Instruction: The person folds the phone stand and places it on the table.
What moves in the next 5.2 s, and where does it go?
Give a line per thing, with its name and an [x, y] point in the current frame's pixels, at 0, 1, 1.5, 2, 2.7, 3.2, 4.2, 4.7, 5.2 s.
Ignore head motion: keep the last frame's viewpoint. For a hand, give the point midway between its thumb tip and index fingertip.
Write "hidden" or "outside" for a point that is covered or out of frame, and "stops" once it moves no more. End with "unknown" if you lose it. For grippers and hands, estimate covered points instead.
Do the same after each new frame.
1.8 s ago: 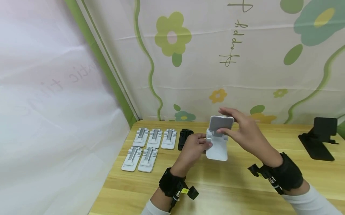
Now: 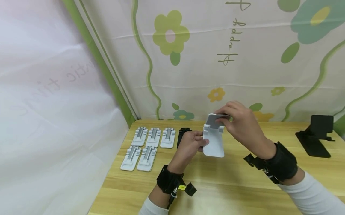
white folding phone stand: [215, 135] [201, 132] [205, 135] [205, 135] [204, 136] [209, 134] [162, 158] [164, 159] [165, 159]
black folding phone stand: [316, 137] [316, 137] [316, 137] [316, 137] [316, 137] [316, 137] [316, 137] [290, 129] [277, 126]
left hand: [208, 138] [197, 131] [199, 132] [198, 129] [202, 133] [212, 137] [162, 164] [165, 167] [169, 160]
right hand: [217, 120] [206, 131] [213, 125] [212, 129] [213, 130] [215, 131] unknown

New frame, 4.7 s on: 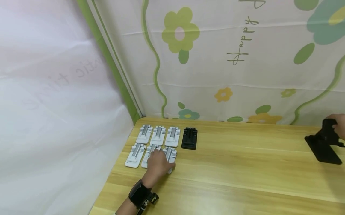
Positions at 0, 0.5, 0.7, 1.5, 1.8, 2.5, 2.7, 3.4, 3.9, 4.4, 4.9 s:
white folding phone stand: [170, 159] [172, 158] [173, 158] [182, 158] stops
black folding phone stand: [302, 134] [287, 129] [284, 128] [234, 130] [235, 129] [236, 133] [233, 133] [220, 126] [216, 124] [218, 127] [217, 129]
left hand: [169, 166] [173, 159] [188, 141] [226, 141] [227, 141] [228, 141] [224, 144] [215, 127] [211, 126] stops

